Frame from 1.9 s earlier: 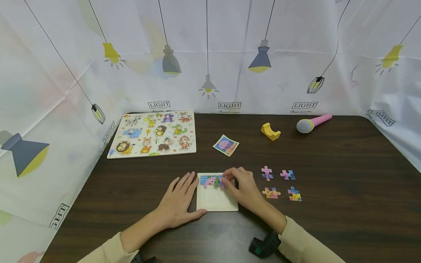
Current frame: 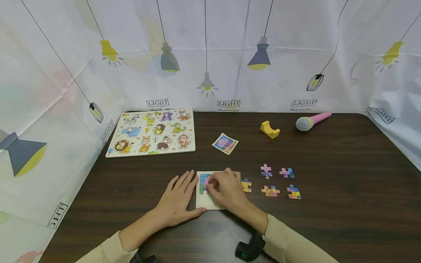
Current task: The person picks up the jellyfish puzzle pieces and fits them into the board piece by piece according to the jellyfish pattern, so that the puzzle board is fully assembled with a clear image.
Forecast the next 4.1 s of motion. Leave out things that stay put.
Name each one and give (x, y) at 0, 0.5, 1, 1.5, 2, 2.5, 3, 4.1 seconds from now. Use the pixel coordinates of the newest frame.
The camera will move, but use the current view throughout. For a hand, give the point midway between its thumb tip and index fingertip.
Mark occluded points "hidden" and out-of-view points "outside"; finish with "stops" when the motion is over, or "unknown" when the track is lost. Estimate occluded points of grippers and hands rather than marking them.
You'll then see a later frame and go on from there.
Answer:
right hand: (214, 183) (215, 183) (222, 179) (233, 174) (251, 170) (267, 165) (267, 169) (270, 168)

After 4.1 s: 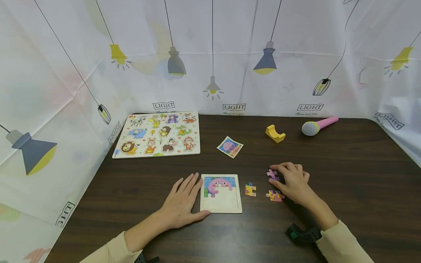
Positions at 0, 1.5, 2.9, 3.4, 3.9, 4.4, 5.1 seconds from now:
pink and purple puzzle piece: (273, 175) (250, 177) (219, 191) stops
right hand: (275, 172) (256, 169) (225, 183) (223, 186) (224, 186) (226, 185) (245, 178)

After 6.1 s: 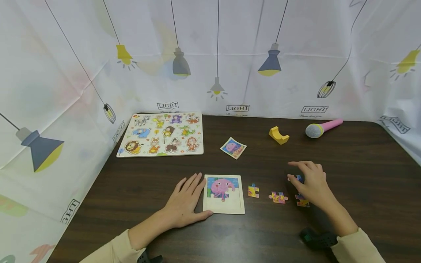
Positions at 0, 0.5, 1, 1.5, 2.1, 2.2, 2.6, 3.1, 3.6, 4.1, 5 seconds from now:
pink and blue puzzle piece: (297, 179) (295, 179) (295, 178) (297, 177) (298, 178) (298, 178) (299, 178) (295, 176) (281, 177) (261, 180) (234, 189)
right hand: (293, 170) (301, 171) (300, 173) (300, 173) (299, 176) (299, 176) (300, 175) (297, 172) (281, 173) (262, 176) (238, 185)

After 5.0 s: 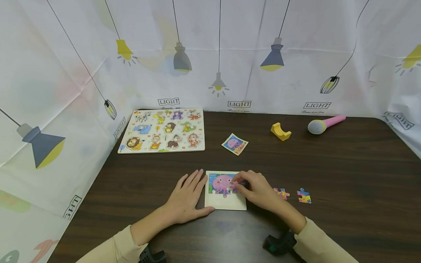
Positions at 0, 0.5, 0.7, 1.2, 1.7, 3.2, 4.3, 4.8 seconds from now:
right hand: (239, 182) (237, 183) (236, 183) (235, 184) (235, 185) (250, 183) (258, 185) (259, 185)

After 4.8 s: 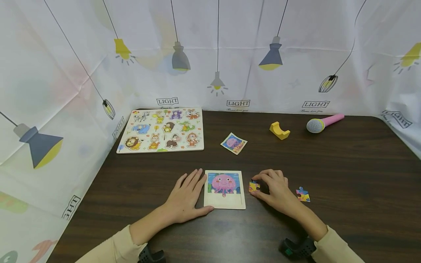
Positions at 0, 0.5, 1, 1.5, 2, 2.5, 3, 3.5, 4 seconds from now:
yellow corner puzzle piece with blue tab: (255, 186) (253, 186) (243, 189) (225, 194) (216, 194) (214, 195) (213, 196) stops
right hand: (258, 184) (256, 184) (246, 187) (228, 193) (220, 193) stops

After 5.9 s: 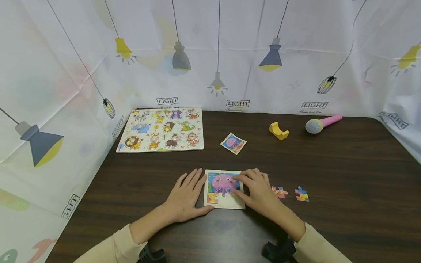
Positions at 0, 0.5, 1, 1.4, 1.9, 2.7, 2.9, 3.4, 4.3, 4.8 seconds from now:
yellow and pink two-tab puzzle piece: (279, 192) (278, 192) (278, 192) (279, 192) (280, 193) (265, 191) (253, 192) (231, 194) (222, 196) (221, 196)
right hand: (238, 185) (259, 182) (274, 184) (277, 191) (278, 193) (263, 191) (253, 191) (232, 193) (223, 196) (223, 196)

